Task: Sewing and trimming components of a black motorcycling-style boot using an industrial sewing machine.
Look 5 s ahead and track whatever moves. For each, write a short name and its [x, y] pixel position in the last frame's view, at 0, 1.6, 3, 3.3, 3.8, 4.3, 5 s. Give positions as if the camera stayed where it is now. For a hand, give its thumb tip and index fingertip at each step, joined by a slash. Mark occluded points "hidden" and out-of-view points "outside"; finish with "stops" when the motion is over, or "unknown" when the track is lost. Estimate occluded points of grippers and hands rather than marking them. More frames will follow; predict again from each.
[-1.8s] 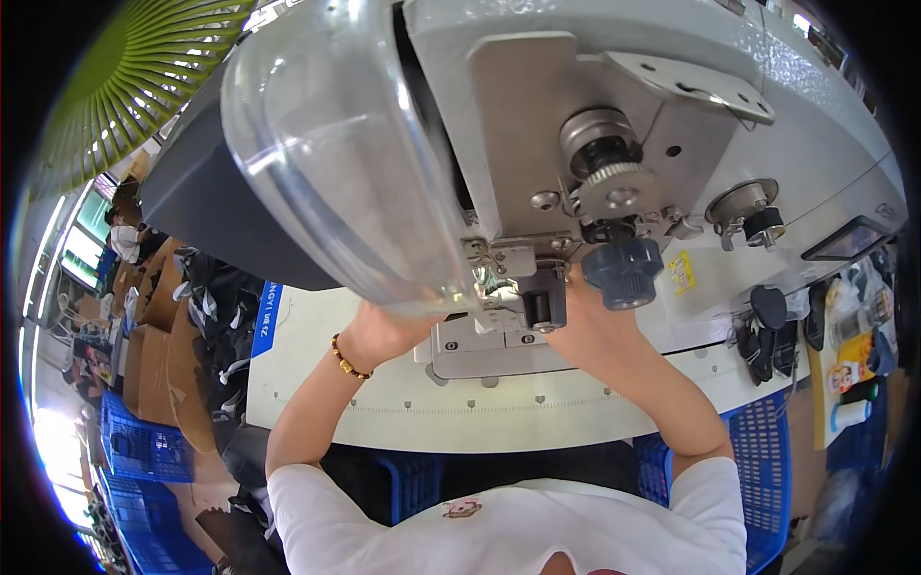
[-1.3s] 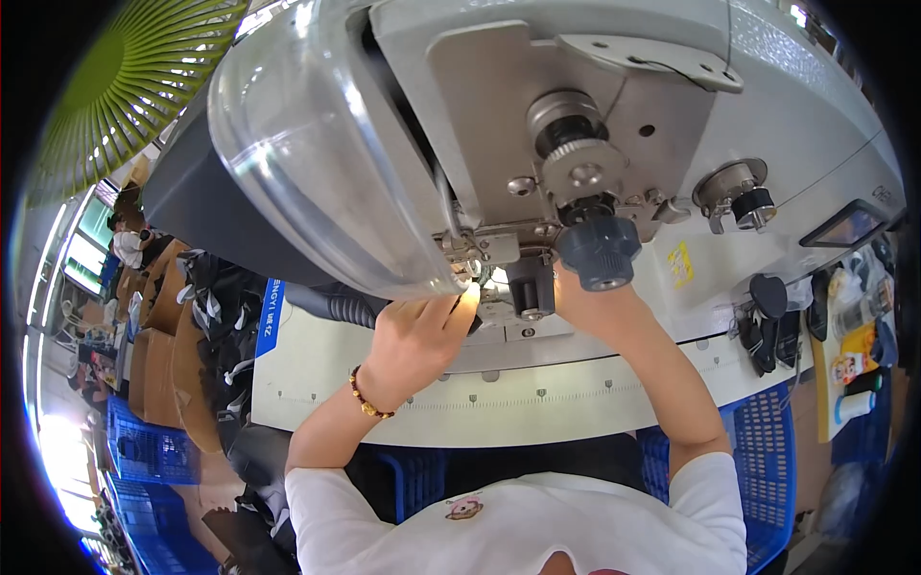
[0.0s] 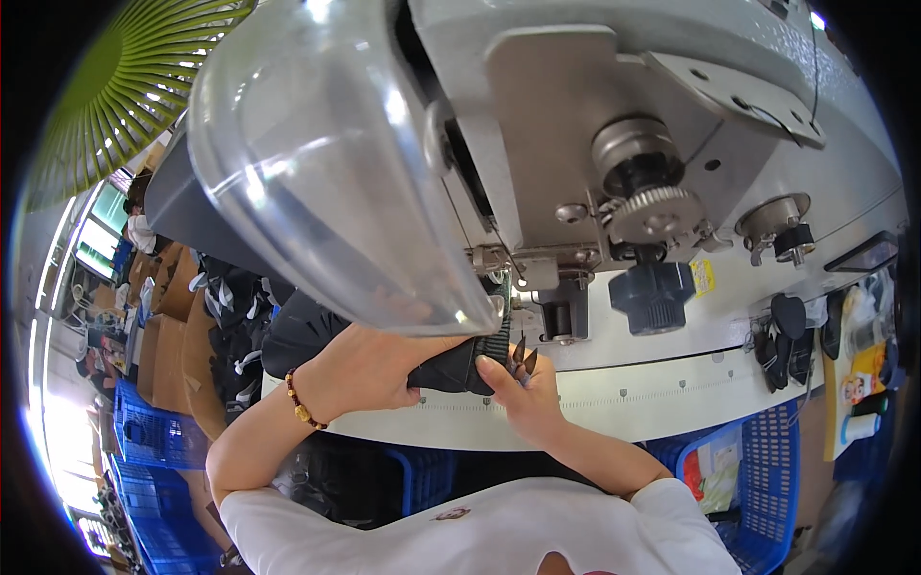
black motorcycle boot upper: [403, 356] [424, 352] [400, 353] [408, 357] [411, 349] [418, 334] [398, 345]
thread snips: [520, 365] [542, 360] [539, 357] [548, 352] [554, 346] [552, 341] [552, 331]
left hand: [417, 385]/[473, 324] [383, 401]/[426, 317] [293, 403]/[292, 392] [317, 392]/[337, 366] [323, 354]/[344, 344] [365, 337]/[370, 319] [283, 335]/[316, 320]
right hand: [485, 361]/[477, 369] [511, 350]/[541, 389] [495, 375]/[505, 360] [508, 365]/[515, 355] [516, 355]/[534, 349] [519, 347]/[527, 341] [500, 351]/[538, 347]

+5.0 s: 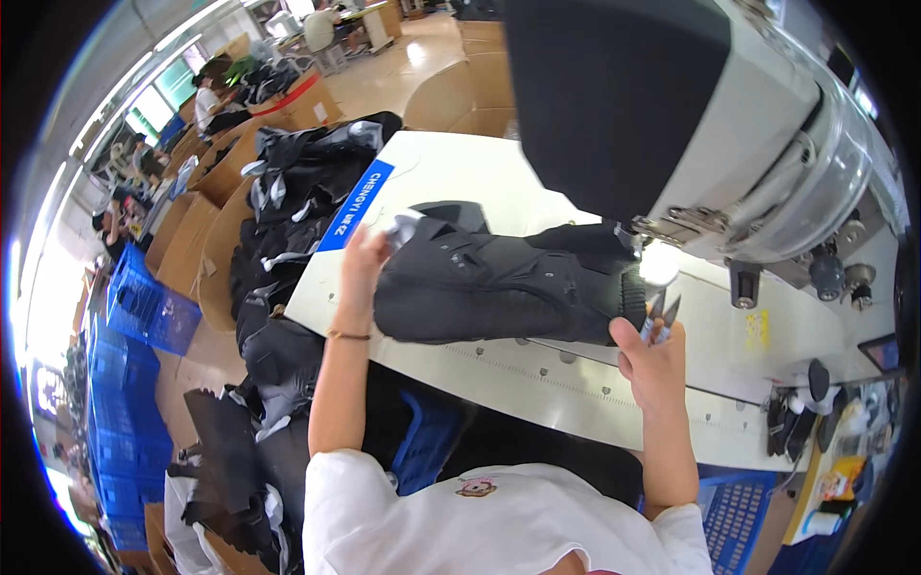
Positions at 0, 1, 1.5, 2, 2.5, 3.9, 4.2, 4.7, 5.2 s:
black motorcycle boot upper: [504, 285] [516, 264] [513, 261] [514, 255] [521, 284] [551, 369] [558, 367] [552, 357] [526, 317]
thread snips: [659, 319] [642, 304] [636, 320] [640, 313] [650, 320] [698, 315] [703, 310] [701, 302] [702, 313]
left hand: [366, 235]/[406, 233] [529, 385]/[571, 284] [526, 306]/[598, 286] [532, 308]/[600, 283] [549, 342]/[617, 280] [619, 380]/[628, 309] [630, 374]/[625, 318] [622, 371]/[634, 313] [571, 353]/[628, 300]
right hand: [611, 321]/[638, 330] [613, 300]/[613, 323] [608, 308]/[600, 320] [610, 303]/[608, 313] [618, 309]/[620, 321] [653, 311]/[661, 309] [661, 302]/[667, 298] [659, 292]/[670, 273] [669, 293]/[681, 288]

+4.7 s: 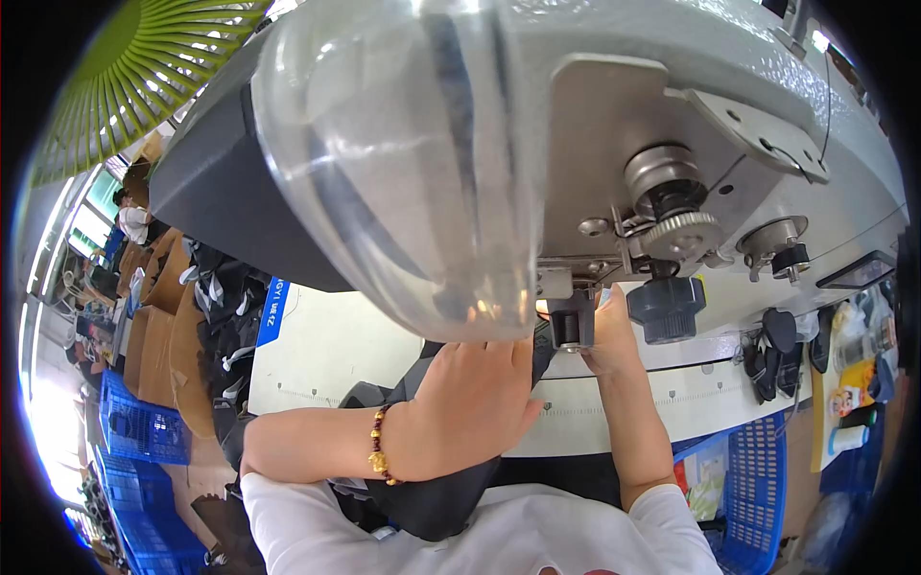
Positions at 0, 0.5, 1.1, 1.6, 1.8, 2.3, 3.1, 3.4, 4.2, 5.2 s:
black motorcycle boot upper: [446, 410] [399, 385] [403, 400] [389, 361] [375, 340] [374, 331] [398, 315] [393, 307] [407, 313] [413, 306]
thread snips: [603, 298] [602, 313] [602, 304] hidden hidden hidden [547, 340] [541, 338] [585, 280] [588, 278]
left hand: [523, 403]/[516, 343] [455, 406]/[498, 336] [485, 412]/[524, 336] [446, 393]/[492, 342] [435, 384]/[486, 341] [429, 362]/[496, 316] [429, 359]/[450, 333] [433, 334]/[451, 318] [452, 345]/[457, 330] [457, 339]/[468, 324]
right hand: [546, 306]/[560, 278] [553, 307]/[573, 293] [543, 322]/[583, 295] [527, 331]/[569, 316] [521, 333]/[548, 311] [522, 325]/[543, 302] [490, 365]/[498, 339] [494, 354]/[494, 316] [571, 285]/[540, 277] [561, 289]/[543, 275]

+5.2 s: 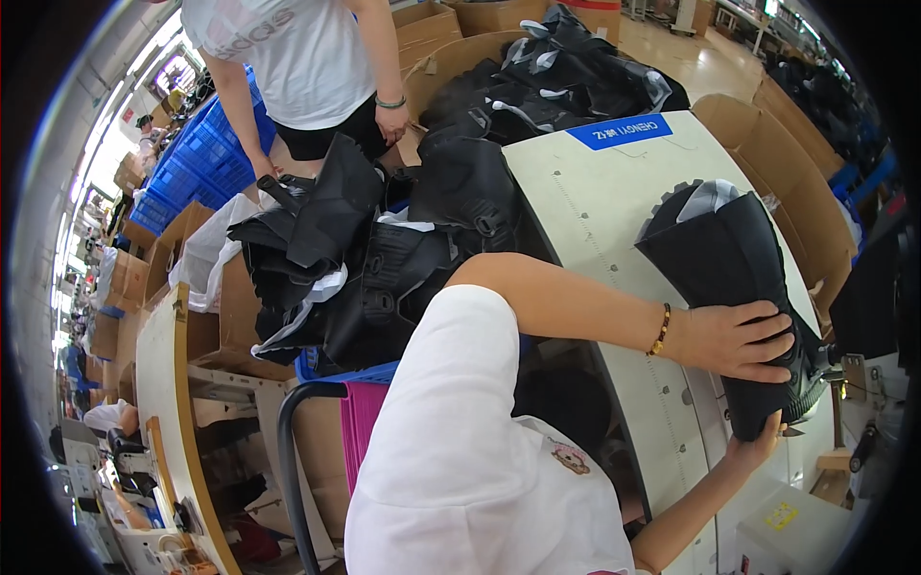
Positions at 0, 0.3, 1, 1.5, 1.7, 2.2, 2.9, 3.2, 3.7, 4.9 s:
black motorcycle boot upper: [737, 295] [752, 287] [751, 313] [747, 318] [741, 323] [745, 322] [735, 317] [735, 317] [731, 311] [747, 313]
thread snips: [787, 430] [774, 417] [766, 431] hidden hidden hidden hidden hidden hidden [754, 434]
left hand: [756, 360]/[784, 369] [765, 342]/[788, 359] [736, 342]/[776, 359] [738, 373]/[768, 378] [738, 380]/[767, 384] [741, 379]/[769, 381] [735, 378]/[769, 390] [735, 382]/[767, 391] [739, 384]/[772, 391] [728, 359]/[766, 379]
right hand: [778, 413]/[775, 390] [773, 400]/[764, 375] [759, 399]/[757, 391] [767, 404]/[765, 404] [761, 406]/[761, 406] [768, 405]/[765, 403] [736, 402]/[741, 405] [738, 407]/[742, 403] [734, 406]/[739, 399] [746, 403]/[747, 399]

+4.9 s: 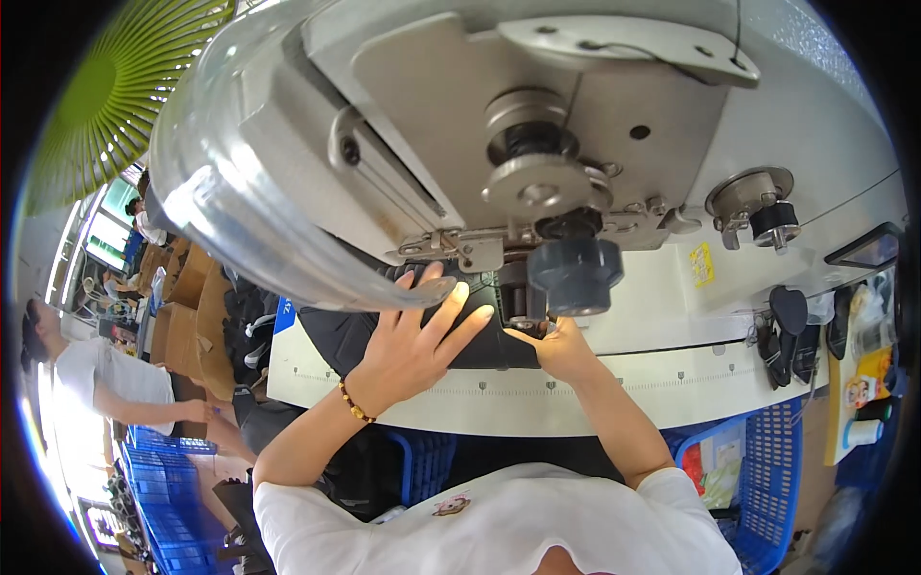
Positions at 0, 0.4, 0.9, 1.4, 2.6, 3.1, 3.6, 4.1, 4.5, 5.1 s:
black motorcycle boot upper: [403, 316] [401, 320] [403, 333] [395, 335] [402, 332] [405, 322] [409, 315] [409, 319] [423, 331] [421, 339]
thread snips: [550, 325] [558, 320] [570, 314] [583, 307] [567, 325] [564, 322] [560, 319] [544, 330] [559, 344] [564, 345]
left hand: [445, 344]/[481, 309] [451, 341]/[486, 313] [454, 338]/[491, 310] [465, 347]/[495, 313] [458, 346]/[492, 311] [444, 350]/[485, 304] [432, 369]/[480, 298] [433, 354]/[486, 307] [426, 377]/[493, 321] [435, 376]/[499, 324]
right hand: [503, 334]/[506, 325] [540, 312]/[555, 301] [549, 298]/[566, 295] [540, 311]/[557, 301] [527, 321]/[526, 329] [519, 318]/[521, 324] [521, 310]/[524, 315] [511, 335]/[510, 332] [516, 350]/[510, 340] [524, 356]/[521, 334]

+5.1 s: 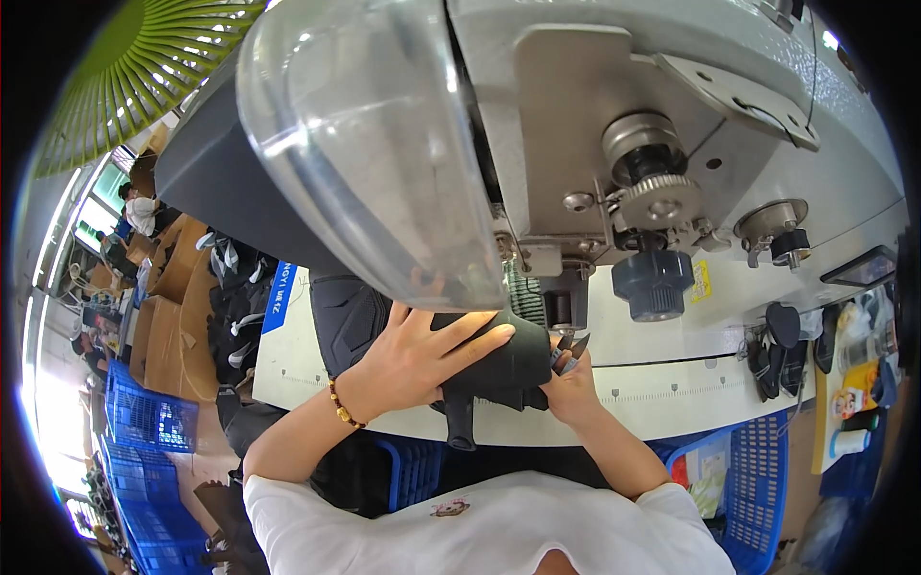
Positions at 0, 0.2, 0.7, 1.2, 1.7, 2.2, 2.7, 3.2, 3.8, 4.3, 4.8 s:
black motorcycle boot upper: [424, 345] [427, 346] [427, 346] [427, 336] [428, 340] [430, 338] [446, 333] [452, 321] [436, 290] [424, 289] [403, 296]
thread snips: [568, 355] [572, 353] [572, 349] [563, 348] [562, 353] [559, 352] [548, 342] [526, 336] [529, 364] [530, 362] hidden
left hand: [436, 384]/[508, 332] [442, 385]/[512, 331] [444, 379]/[512, 321] [438, 367]/[508, 318] [442, 343]/[515, 324] [439, 355]/[511, 320] [431, 344]/[482, 308] [422, 304]/[465, 286] [480, 361]/[491, 324] [481, 350]/[496, 317] [475, 329]/[487, 324]
right hand: [529, 365]/[525, 344] [530, 364]/[529, 345] [525, 360]/[533, 341] [527, 344]/[520, 333] [521, 363]/[515, 348] [518, 355]/[515, 344] [505, 345]/[503, 334] [481, 333]/[484, 332] [491, 361]/[484, 354] [507, 354]/[498, 337] [569, 280]/[554, 257]

